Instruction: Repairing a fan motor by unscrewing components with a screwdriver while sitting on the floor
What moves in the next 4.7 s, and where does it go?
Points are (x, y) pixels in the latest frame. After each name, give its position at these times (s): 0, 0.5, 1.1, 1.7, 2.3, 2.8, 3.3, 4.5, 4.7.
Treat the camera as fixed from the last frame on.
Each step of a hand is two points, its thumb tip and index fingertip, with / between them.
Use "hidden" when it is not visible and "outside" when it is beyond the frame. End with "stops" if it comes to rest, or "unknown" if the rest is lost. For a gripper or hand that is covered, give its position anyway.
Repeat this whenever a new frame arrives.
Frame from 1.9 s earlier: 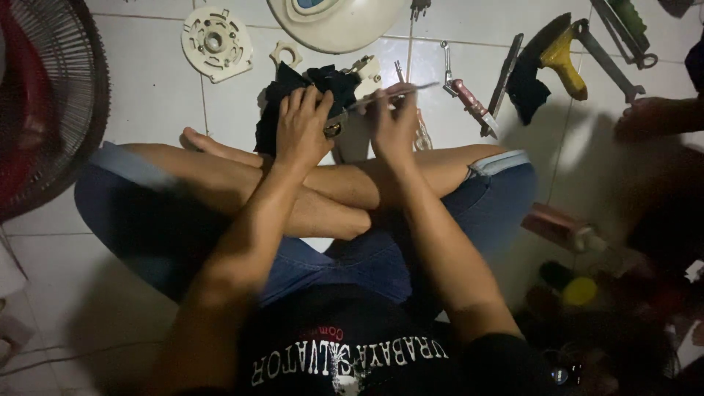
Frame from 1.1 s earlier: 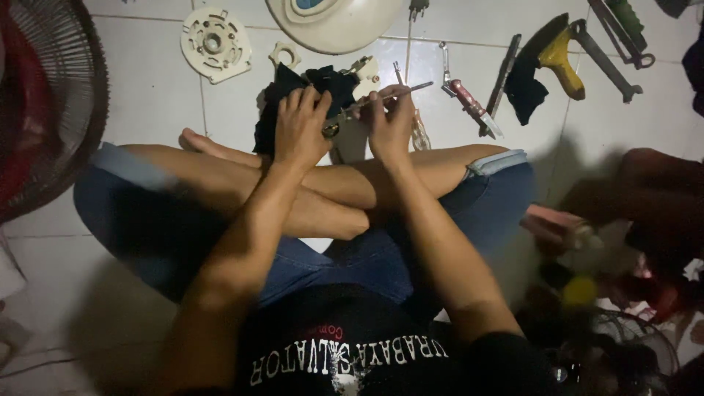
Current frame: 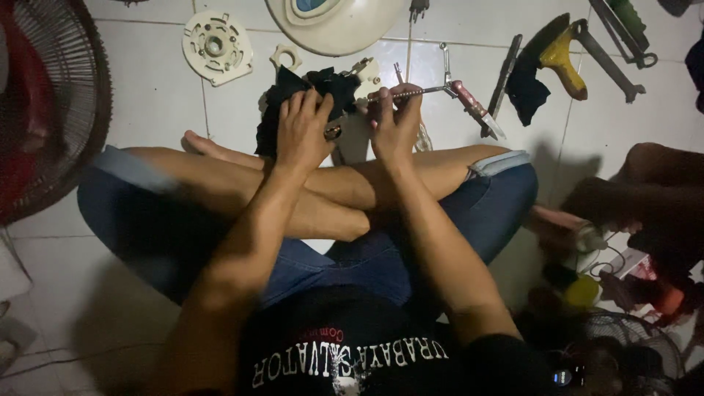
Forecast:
metal fan motor: (329, 128) (330, 128) (330, 127) (336, 104) (358, 113) (358, 112) (359, 109) (365, 114) (360, 120)
black cloth rag: (310, 86) (310, 87) (310, 85) (311, 90) (312, 101) (312, 99) (314, 95) (327, 101) (332, 98)
left hand: (327, 144)/(329, 99) (327, 141)/(330, 100) (328, 141)/(328, 100) (349, 122)/(348, 109) (366, 139)/(363, 137) (366, 138)/(362, 136) (362, 142)/(368, 120) (315, 85)/(327, 84) (336, 108)/(332, 114)
right hand: (390, 91)/(397, 91) (383, 95)/(390, 95) (386, 93)/(391, 92) (393, 101)/(388, 102) (387, 110)/(379, 101) (394, 110)/(384, 97) (386, 109)/(378, 100) (402, 101)/(386, 89) (414, 106)/(398, 88)

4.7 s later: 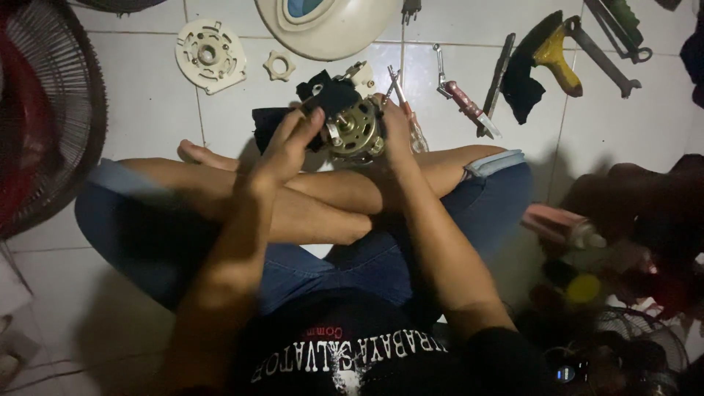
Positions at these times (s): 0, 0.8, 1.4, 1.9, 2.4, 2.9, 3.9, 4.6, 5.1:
metal fan motor: (351, 125) (337, 134) (320, 119) (318, 118) (317, 118) (304, 106) (281, 92) (316, 106) (315, 107)
black cloth rag: (321, 105) (317, 108) (301, 98) (300, 96) (299, 96) (287, 89) (325, 93) (337, 108) (339, 109)
long steel drill bit: (387, 95) (376, 93) (390, 98) (390, 96) (389, 96) (387, 104) (372, 112) stops
left hand: (325, 114)/(322, 120) (363, 160)/(328, 105) (347, 127)/(309, 96) (343, 124)/(304, 97) (345, 126)/(304, 100) (332, 122)/(290, 90) (311, 104)/(269, 74) (327, 128)/(297, 85) (323, 130)/(296, 87)
right hand: (405, 110)/(388, 93) (369, 92)/(366, 99) (428, 92)/(409, 101) (423, 89)/(406, 101) (421, 89)/(403, 103) (382, 102)/(387, 107) (345, 108)/(339, 98) (347, 127)/(343, 115) (341, 124)/(343, 109)

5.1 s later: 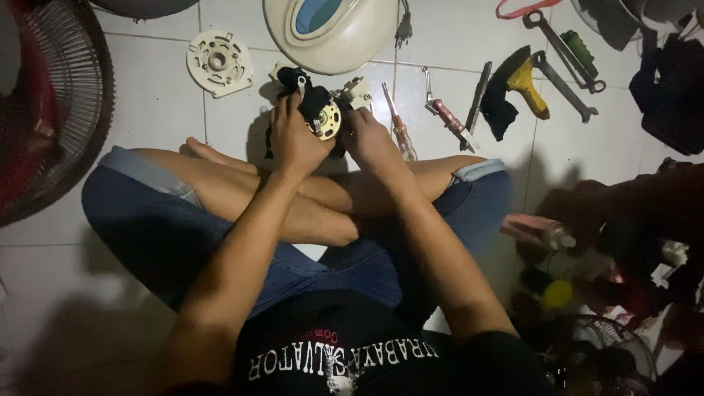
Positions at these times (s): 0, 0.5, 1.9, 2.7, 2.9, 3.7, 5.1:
black cloth rag: (342, 121) (336, 117) (345, 115) (344, 117) (343, 117) (349, 131) (356, 156)
right hand: (344, 134)/(346, 121) (346, 136)/(347, 118) (342, 128)/(345, 125) (341, 128)/(348, 117) (341, 127)/(348, 119) (367, 130)/(371, 128) (370, 140)/(386, 143)

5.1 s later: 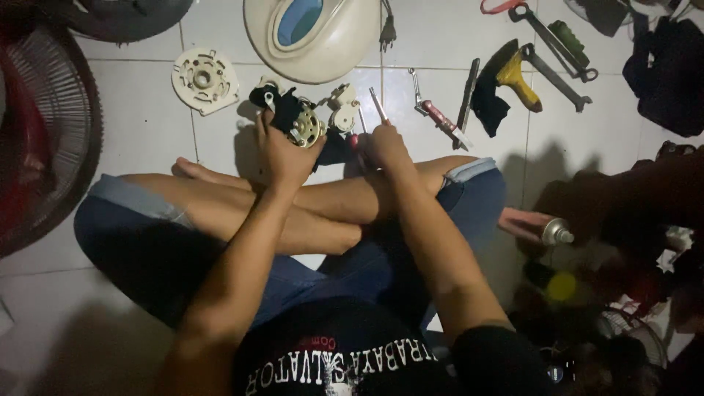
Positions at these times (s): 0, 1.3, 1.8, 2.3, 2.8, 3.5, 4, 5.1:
metal fan motor: (301, 126) (302, 127) (292, 132) (299, 151) (304, 149) (306, 155) (307, 163) (317, 171)
screwdriver with clear orange handle: (384, 121) (392, 111) (366, 190) (337, 242) (339, 230) (354, 224) (360, 221) (376, 218)
left hand: (323, 138)/(284, 110) (321, 137)/(289, 113) (286, 133)/(288, 122) (272, 119)/(302, 114) (277, 115)/(312, 116) (283, 124)/(313, 125) (289, 126)/(317, 129) (308, 141)/(334, 145)
right hand: (361, 139)/(378, 140) (392, 120)/(400, 120) (381, 208)/(386, 167) (372, 231)/(370, 197) (376, 227)/(374, 197) (389, 228)/(382, 200) (400, 219)/(389, 194) (427, 197)/(405, 179)

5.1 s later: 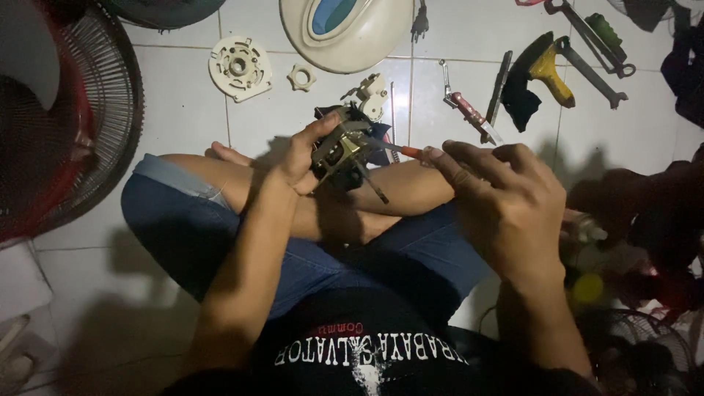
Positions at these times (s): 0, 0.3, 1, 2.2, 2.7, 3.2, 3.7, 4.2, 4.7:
screwdriver with clear orange handle: (409, 152) (405, 161) (398, 171) (398, 169) (399, 170) stops
left hand: (334, 120)/(357, 127) (332, 119)/(356, 125) (333, 101)/(340, 123) (336, 101)/(349, 119) (329, 106)/(350, 120) (339, 102)/(350, 119) (338, 102)/(346, 124) (336, 107)/(346, 124) (344, 107)/(338, 129)
right hand: (449, 170)/(428, 149) (439, 179)/(429, 160) (425, 196)/(426, 186) (425, 196)/(425, 186) (425, 200)/(424, 186) (427, 198)/(427, 187) (425, 196)/(425, 187) (422, 198)/(421, 189) (419, 201)/(416, 186)

